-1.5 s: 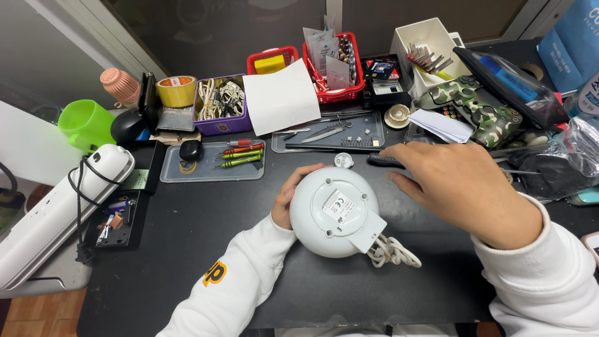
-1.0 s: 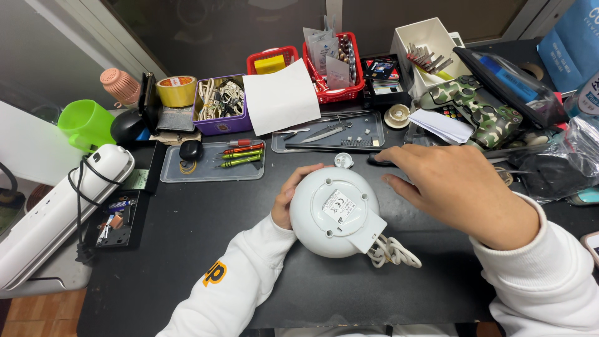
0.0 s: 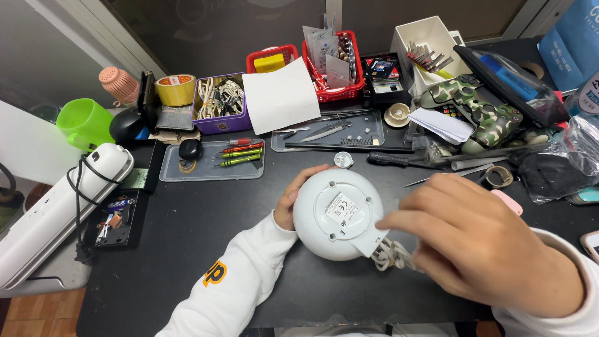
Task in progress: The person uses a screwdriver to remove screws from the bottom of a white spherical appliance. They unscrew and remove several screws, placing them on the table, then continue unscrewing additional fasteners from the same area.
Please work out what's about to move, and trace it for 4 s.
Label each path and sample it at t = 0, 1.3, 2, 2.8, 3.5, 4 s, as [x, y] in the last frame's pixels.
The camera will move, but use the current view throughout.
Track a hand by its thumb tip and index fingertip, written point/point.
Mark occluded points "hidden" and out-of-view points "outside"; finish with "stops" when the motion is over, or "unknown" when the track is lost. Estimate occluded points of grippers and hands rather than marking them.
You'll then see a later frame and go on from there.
white spherical appliance with cord: [338, 214] [345, 230] stops
red-handled screwdriver: hidden [398, 214] [411, 227] [385, 238] [362, 231] [358, 229]
left hand: [297, 193]/[327, 168] [301, 212]/[333, 183] [302, 223]/[335, 192] [303, 224]/[336, 193] [302, 224]/[336, 192] [302, 219]/[334, 188]
right hand: [412, 233]/[384, 224] [394, 231]/[414, 218] [401, 251]/[423, 240] [375, 270]/[392, 250] [353, 255]/[361, 242] [348, 259]/[357, 245]

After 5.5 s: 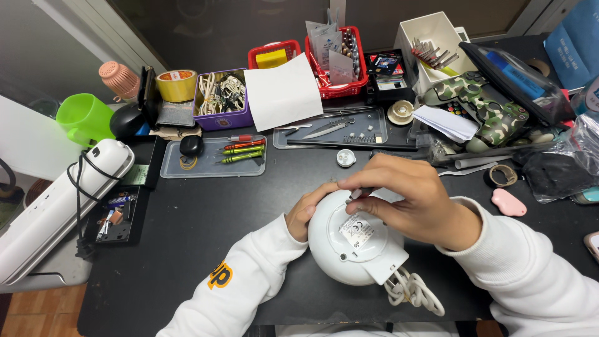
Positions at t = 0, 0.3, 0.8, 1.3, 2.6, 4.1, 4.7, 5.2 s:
red-handled screwdriver: [358, 194] [357, 187] [348, 189] [350, 195] [348, 183] [355, 183] stops
right hand: [347, 207]/[344, 184] [345, 201]/[357, 170] [348, 197]/[352, 179] [338, 206]/[346, 185] [348, 184]/[342, 164] [354, 185]/[348, 171] [364, 182]/[346, 174] [351, 185]/[345, 177]

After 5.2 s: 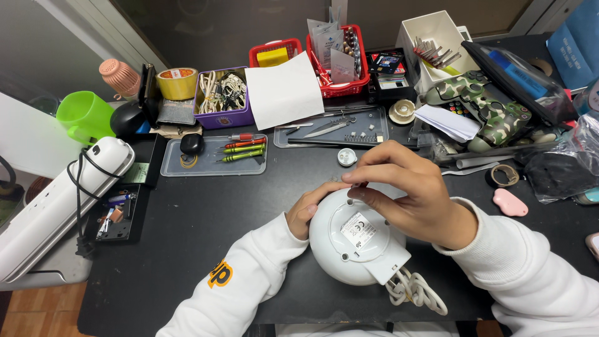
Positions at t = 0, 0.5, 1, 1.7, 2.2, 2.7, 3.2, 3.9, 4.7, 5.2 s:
right hand: [353, 184]/[347, 176] [352, 188]/[344, 181] [359, 184]/[345, 178] [363, 185]/[348, 177] [366, 187]/[347, 185] [353, 191]/[349, 185] [350, 189]/[342, 180] [360, 186]/[343, 176] [350, 190]/[341, 166] [354, 191]/[344, 173]

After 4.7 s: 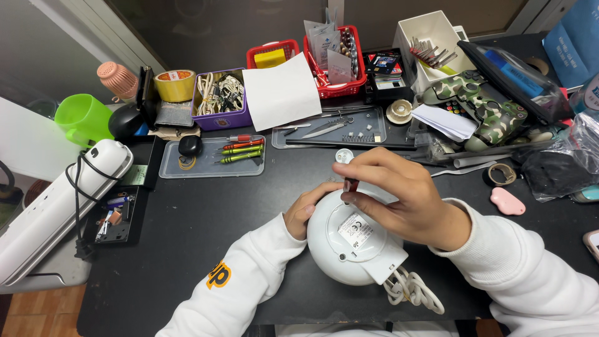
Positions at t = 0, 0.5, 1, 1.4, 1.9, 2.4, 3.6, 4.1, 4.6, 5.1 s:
red-handled screwdriver: [350, 185] [351, 185] [353, 185] [354, 191] [351, 186] [352, 185] [355, 183] [354, 188] [354, 185] [351, 201]
right hand: [347, 190]/[337, 167] [350, 191]/[340, 173] [353, 186]/[343, 168] [349, 193]/[346, 182] [353, 186]/[341, 171] [349, 188]/[343, 171] [362, 183]/[341, 161] [348, 191]/[340, 172] [357, 188]/[341, 171] [345, 200]/[337, 189]

